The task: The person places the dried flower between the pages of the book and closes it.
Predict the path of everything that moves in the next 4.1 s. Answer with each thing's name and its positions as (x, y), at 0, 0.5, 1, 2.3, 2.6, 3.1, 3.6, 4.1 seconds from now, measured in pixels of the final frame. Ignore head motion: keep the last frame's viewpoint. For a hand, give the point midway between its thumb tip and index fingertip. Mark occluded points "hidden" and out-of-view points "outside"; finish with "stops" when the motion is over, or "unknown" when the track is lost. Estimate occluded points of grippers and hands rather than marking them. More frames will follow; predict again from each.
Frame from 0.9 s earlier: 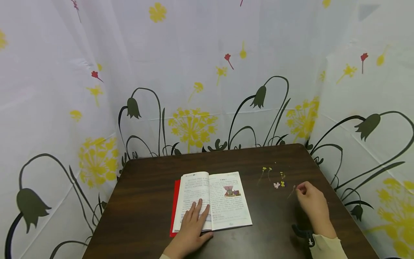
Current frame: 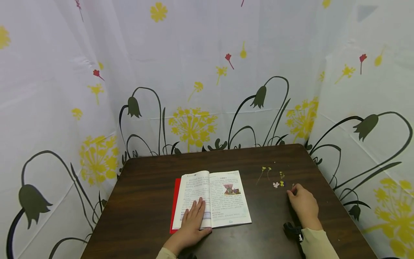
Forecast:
thin dried flower with dark purple bud: (292, 187) (293, 187) (288, 187) (274, 183) (262, 182) (231, 189) (216, 188) (215, 191)
right hand: (281, 191) (284, 194) (284, 196) (269, 184) (254, 183) (228, 192) (211, 195) (210, 196)

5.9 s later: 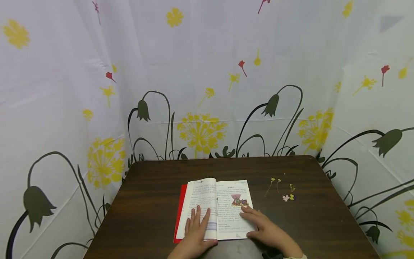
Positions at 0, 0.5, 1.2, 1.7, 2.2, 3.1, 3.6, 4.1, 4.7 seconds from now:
left hand: (206, 224) (207, 223) (207, 223) (207, 223) (207, 223) (207, 223) (195, 223) (187, 223) (183, 219)
right hand: (234, 222) (243, 222) (240, 220) (239, 216) (246, 204) (224, 209) (217, 215) (209, 227) (204, 232)

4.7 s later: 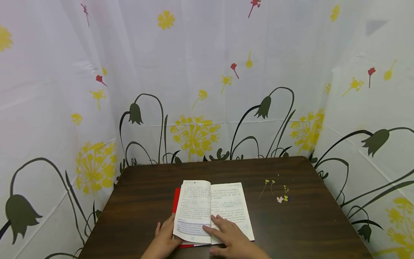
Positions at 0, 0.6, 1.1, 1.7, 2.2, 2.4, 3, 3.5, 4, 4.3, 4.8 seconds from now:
long-stemmed yellow dried flower: (265, 187) (265, 187) (265, 187) (265, 187) (265, 187) (265, 187) (265, 187) (264, 189) (262, 195) (263, 197) (257, 197)
left hand: (177, 224) (202, 216) (208, 226) stops
right hand: (199, 236) (201, 233) (208, 224) (208, 228) (224, 217) (237, 209) (252, 198) (251, 199) (254, 204) stops

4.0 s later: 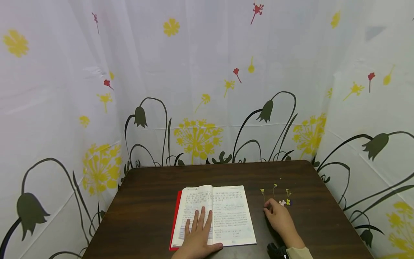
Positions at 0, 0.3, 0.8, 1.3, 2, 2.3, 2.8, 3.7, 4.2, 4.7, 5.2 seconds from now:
long-stemmed yellow dried flower: (264, 197) (264, 199) (259, 200) (258, 200) (266, 194) (264, 195) (258, 196) (241, 200) (225, 208) (221, 214) (220, 214)
right hand: (256, 207) (258, 207) (258, 208) (259, 208) (261, 204) (259, 205) (257, 202) (233, 211) (218, 218) (214, 219) (212, 220)

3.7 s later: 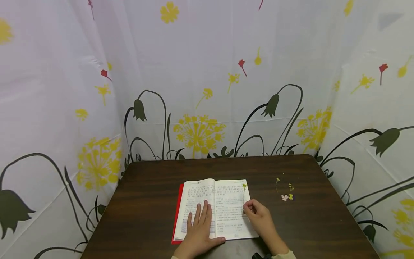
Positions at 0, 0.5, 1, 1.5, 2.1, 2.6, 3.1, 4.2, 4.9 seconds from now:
long-stemmed yellow dried flower: (244, 195) (228, 203) (224, 209) (223, 209) (216, 204) stops
right hand: (235, 206) (220, 213) (217, 214) (215, 215) (209, 216) (217, 218) (239, 223) (239, 220) (238, 204)

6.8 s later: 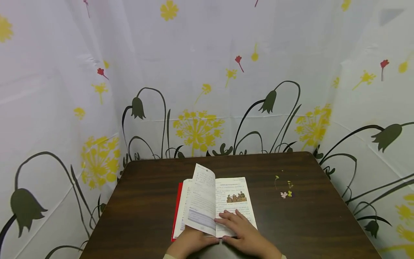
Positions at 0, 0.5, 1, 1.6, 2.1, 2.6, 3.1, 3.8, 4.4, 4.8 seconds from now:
left hand: (211, 227) (185, 212) (211, 211) (214, 216) (213, 216) unknown
right hand: (211, 227) (209, 229) (210, 229) (210, 228) (223, 221) (253, 199) (276, 193) stops

